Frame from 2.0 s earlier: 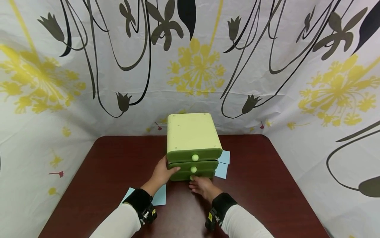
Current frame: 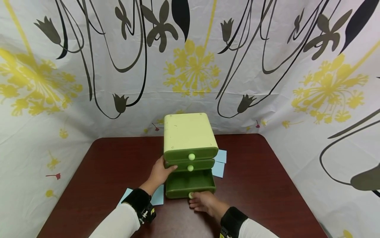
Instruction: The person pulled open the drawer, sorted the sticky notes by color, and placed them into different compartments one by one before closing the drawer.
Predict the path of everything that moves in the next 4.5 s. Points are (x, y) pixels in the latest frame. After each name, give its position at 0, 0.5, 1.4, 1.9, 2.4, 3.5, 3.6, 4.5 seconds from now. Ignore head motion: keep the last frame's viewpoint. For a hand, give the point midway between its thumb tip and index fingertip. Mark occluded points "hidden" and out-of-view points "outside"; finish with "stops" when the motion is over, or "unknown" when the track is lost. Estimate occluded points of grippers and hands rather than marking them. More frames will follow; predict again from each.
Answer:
left hand: (174, 160) (174, 160) (164, 171) (168, 183) (188, 196) (200, 201) stops
right hand: (192, 198) (192, 202) (209, 208) (226, 199) (231, 176) (218, 169) (218, 169) (222, 178)

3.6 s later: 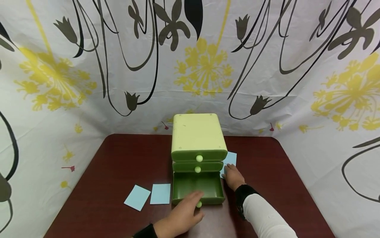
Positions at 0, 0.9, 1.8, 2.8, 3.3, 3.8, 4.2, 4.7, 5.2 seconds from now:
light blue sticky note: (224, 172) (229, 179) (233, 185) (216, 182) (199, 185) (192, 188) (188, 191) (185, 192) (184, 191)
left hand: (207, 205) (207, 206) (202, 205) (191, 207) (187, 208) stops
right hand: (227, 172) (231, 181) (241, 188) (224, 183) (205, 185) (196, 186) (191, 188) (186, 189) (187, 188)

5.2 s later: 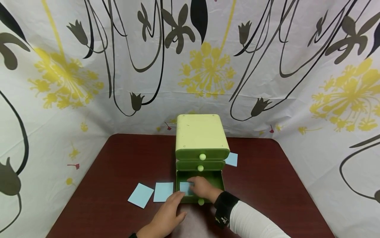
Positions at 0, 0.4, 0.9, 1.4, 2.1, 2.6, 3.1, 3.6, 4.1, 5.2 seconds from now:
left hand: (188, 205) (189, 204) (192, 204) (199, 202) (208, 204) (208, 204) (206, 205) (203, 204) (200, 203) (200, 203)
right hand: (190, 186) (190, 185) (192, 185) (212, 183) (238, 168) (241, 162) (237, 163) (235, 162) (234, 159) (237, 165)

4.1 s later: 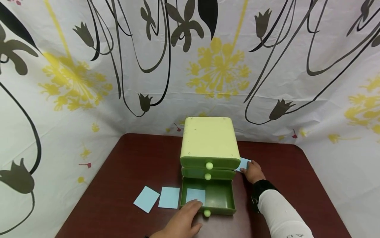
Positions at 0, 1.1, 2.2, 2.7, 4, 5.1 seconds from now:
light blue sticky note: (243, 165) (246, 175) (254, 192) (249, 196) (207, 198) (208, 198)
left hand: (205, 217) (204, 216) (208, 221) (207, 222) (193, 220) (186, 212)
right hand: (248, 167) (251, 174) (262, 195) (261, 198) (214, 197) (218, 194)

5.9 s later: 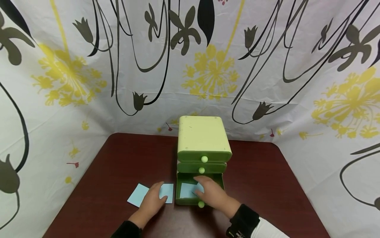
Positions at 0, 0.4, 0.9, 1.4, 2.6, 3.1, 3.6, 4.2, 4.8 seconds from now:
light blue sticky note: (165, 193) (165, 193) (165, 193) (164, 193) (163, 195) (163, 197) (163, 200) (168, 189) (193, 186)
left hand: (167, 191) (169, 187) (168, 189) (169, 190) (168, 192) (168, 191) (166, 193) (171, 182) (196, 180)
right hand: (196, 187) (183, 199) (177, 209) (178, 209) (191, 203) (193, 203) (194, 204) (204, 200) (229, 201)

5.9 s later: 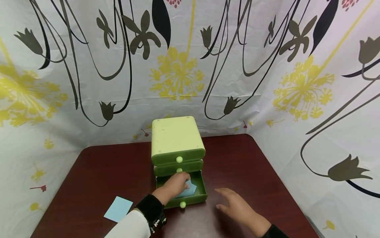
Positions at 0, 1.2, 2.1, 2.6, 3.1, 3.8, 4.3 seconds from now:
left hand: (190, 189) (192, 182) (175, 187) (144, 185) (126, 191) (123, 201) (124, 203)
right hand: (218, 199) (217, 201) (206, 199) (184, 203) (169, 207) (167, 210) (168, 210)

